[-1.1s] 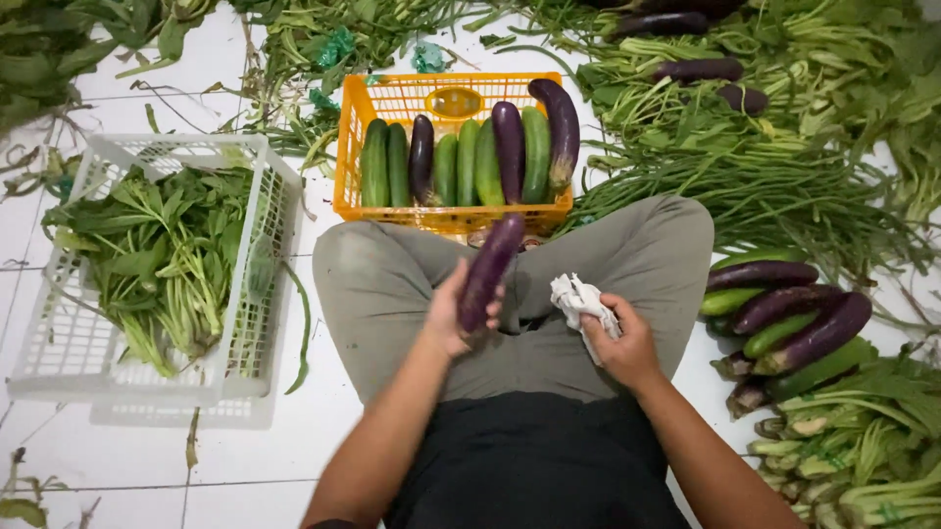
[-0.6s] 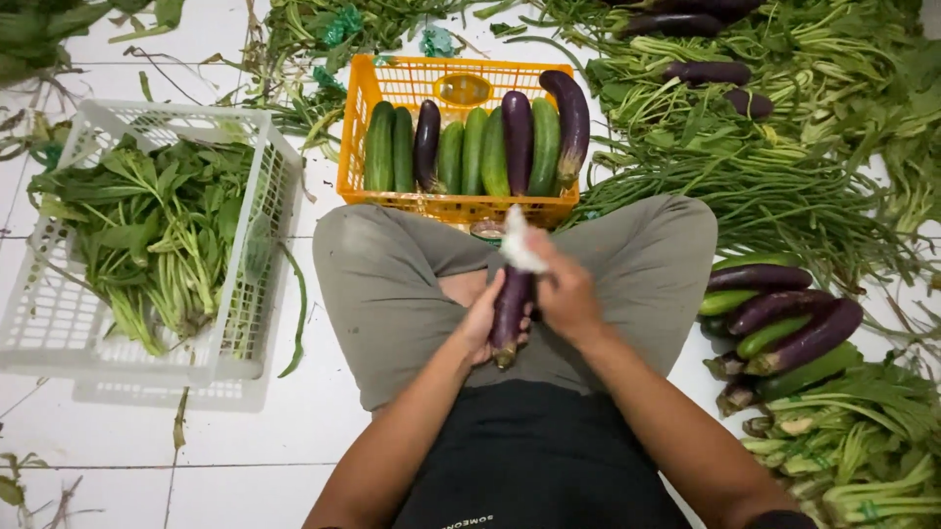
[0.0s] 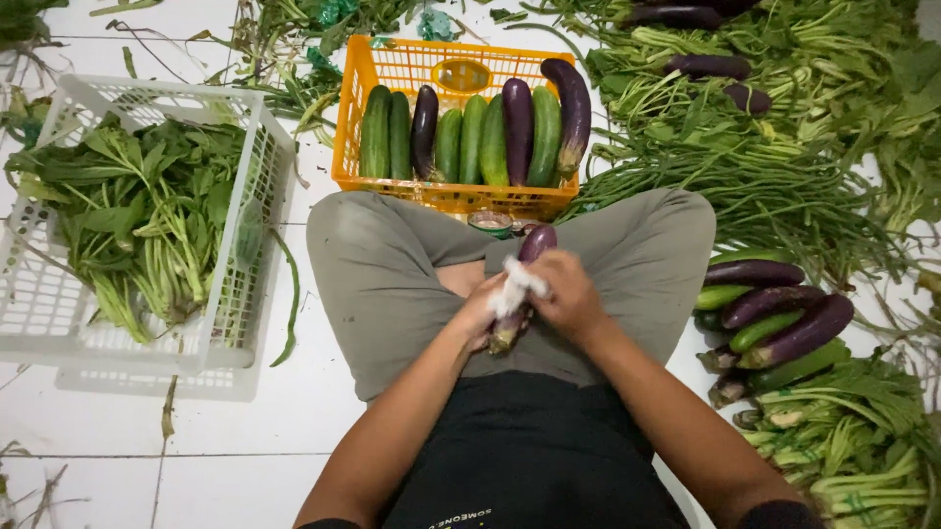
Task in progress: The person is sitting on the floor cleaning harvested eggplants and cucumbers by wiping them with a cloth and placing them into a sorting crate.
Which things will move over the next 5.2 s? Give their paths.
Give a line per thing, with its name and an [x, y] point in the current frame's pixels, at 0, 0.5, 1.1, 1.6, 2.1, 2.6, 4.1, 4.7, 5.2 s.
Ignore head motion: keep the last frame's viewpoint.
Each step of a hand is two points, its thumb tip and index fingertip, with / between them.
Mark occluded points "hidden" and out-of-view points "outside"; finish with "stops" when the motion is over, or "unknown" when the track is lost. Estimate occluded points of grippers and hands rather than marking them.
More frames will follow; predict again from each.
purple eggplant: [520, 288] [501, 278] [522, 306] [513, 286] [487, 290] [514, 299] [494, 283] [499, 298] [507, 308]
white cloth: [516, 287] [492, 335] [547, 236] [506, 325] [500, 288] [526, 268] [489, 347] [519, 268] [511, 304]
left hand: [515, 270]/[523, 280] [486, 245]/[516, 273] [512, 272]/[535, 285] [508, 265]/[518, 269] [477, 246]/[498, 270] [504, 260]/[523, 276] [479, 248]/[510, 268] [487, 250]/[516, 266] [508, 263]/[524, 281]
right hand: [525, 284]/[529, 266] [501, 347]/[488, 346] [539, 247]/[554, 242] [501, 313]/[512, 304] [485, 310]/[498, 308] [524, 247]/[540, 248] [493, 367]/[487, 354] [512, 304]/[508, 284] [516, 291]/[520, 270]

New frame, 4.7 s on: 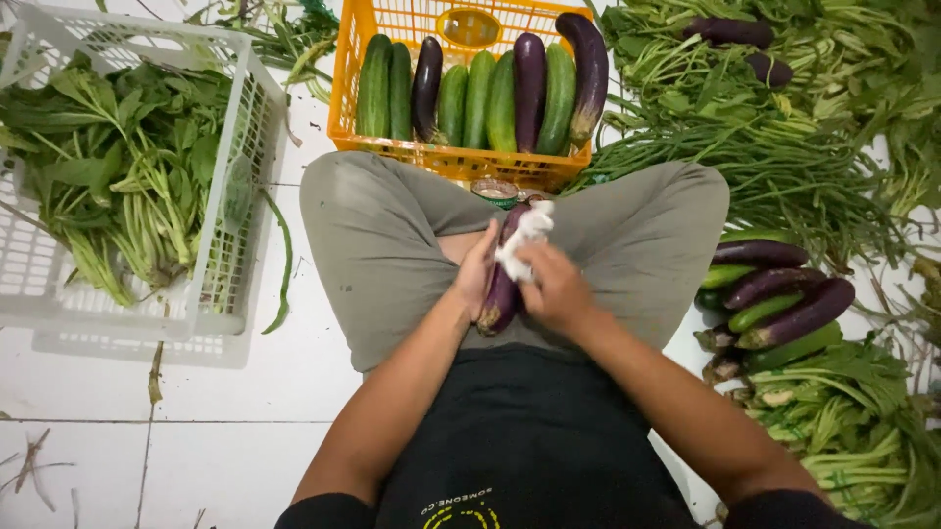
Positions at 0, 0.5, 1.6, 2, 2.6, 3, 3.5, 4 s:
purple eggplant: [506, 269] [512, 280] [517, 279] [501, 256] [520, 273] [490, 258] [586, 238] [911, 355]
white cloth: [525, 240] [515, 275] [558, 209] [496, 344] [545, 211] [518, 329] [531, 337] [531, 337]
left hand: [496, 219]/[525, 237] [516, 233]/[531, 253] [508, 234]/[533, 250] [487, 212]/[521, 234] [503, 224]/[530, 247] [476, 206]/[506, 218] [531, 257]/[539, 229] [583, 324]/[577, 322]
right hand: [521, 276]/[517, 256] [526, 263]/[531, 242] [568, 206]/[571, 195] [505, 342]/[500, 329] [547, 227]/[551, 213] [521, 320]/[533, 330] [599, 221]/[600, 219] [884, 341]/[919, 372]

